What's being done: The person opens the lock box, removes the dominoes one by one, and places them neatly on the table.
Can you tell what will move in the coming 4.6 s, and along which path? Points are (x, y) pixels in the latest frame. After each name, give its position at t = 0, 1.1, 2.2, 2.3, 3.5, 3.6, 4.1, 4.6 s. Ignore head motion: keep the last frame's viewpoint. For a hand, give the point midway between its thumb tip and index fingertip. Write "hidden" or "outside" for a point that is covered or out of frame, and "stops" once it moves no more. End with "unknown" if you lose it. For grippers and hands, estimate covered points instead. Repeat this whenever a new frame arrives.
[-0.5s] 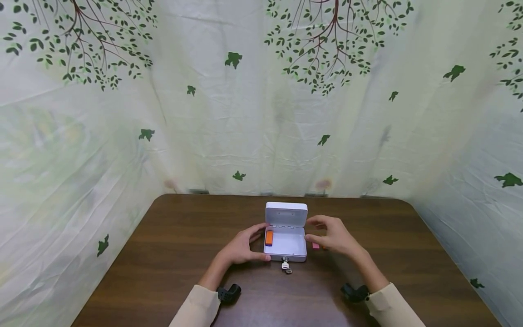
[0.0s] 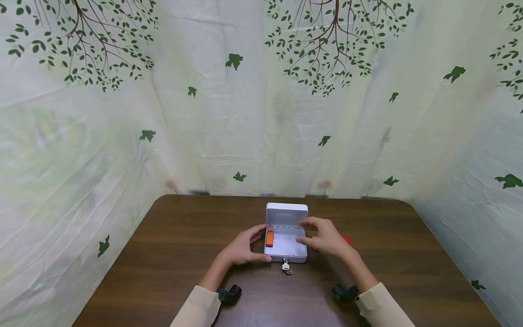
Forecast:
orange domino: (270, 238) (270, 238) (270, 239) (270, 239) (271, 242) (272, 242) (276, 241) (281, 242)
right hand: (289, 232) (270, 237) (262, 242) (263, 243) (264, 241) (264, 241) (267, 241) (273, 241)

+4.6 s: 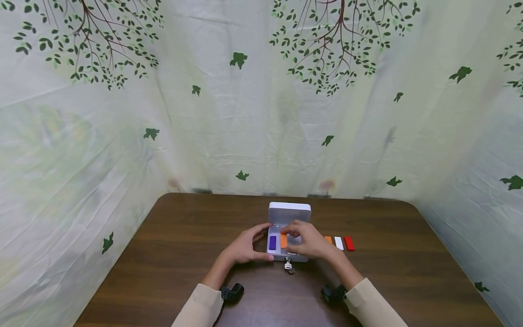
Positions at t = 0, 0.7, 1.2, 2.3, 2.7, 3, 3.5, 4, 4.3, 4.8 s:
orange domino: (284, 241) (298, 236) (307, 235) (333, 235) (342, 235) (349, 235) (357, 239) (359, 242) stops
right hand: (276, 240) (289, 236) (299, 235) (324, 235) (333, 234) (340, 235) (347, 239) (350, 240) stops

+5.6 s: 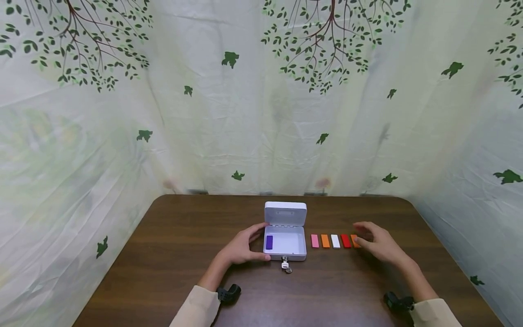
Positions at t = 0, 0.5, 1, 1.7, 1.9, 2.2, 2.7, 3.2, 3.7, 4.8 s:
right hand: (346, 231) (336, 229) (323, 227) (307, 226) (303, 226) (300, 227) (289, 229) (279, 232) (272, 237) (263, 244)

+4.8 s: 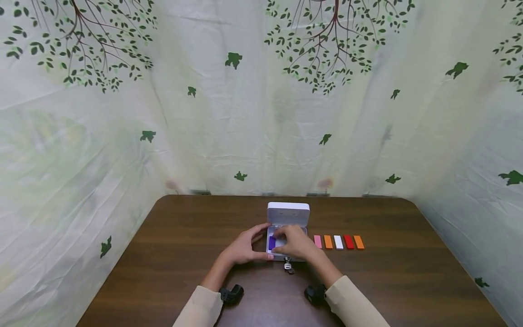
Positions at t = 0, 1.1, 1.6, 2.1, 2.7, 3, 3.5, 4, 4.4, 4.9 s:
purple domino: (272, 243) (274, 243) (277, 241) (281, 239) (289, 237) (295, 235) (306, 234) (317, 233) (327, 230) (340, 227)
right hand: (266, 244) (267, 245) (270, 243) (274, 242) (281, 240) (287, 238) (299, 237) (311, 235) (320, 232) (333, 228)

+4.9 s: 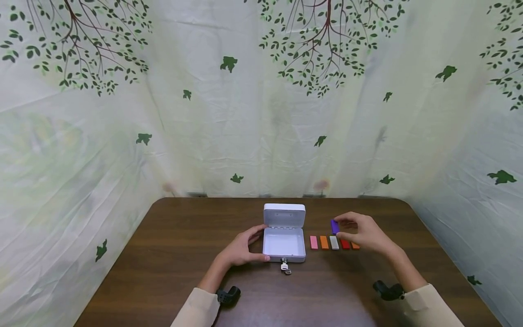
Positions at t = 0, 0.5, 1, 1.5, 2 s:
purple domino: (335, 227) (352, 227) (361, 234) (365, 239) hidden
right hand: (328, 228) (345, 227) (353, 233) (356, 239) unknown

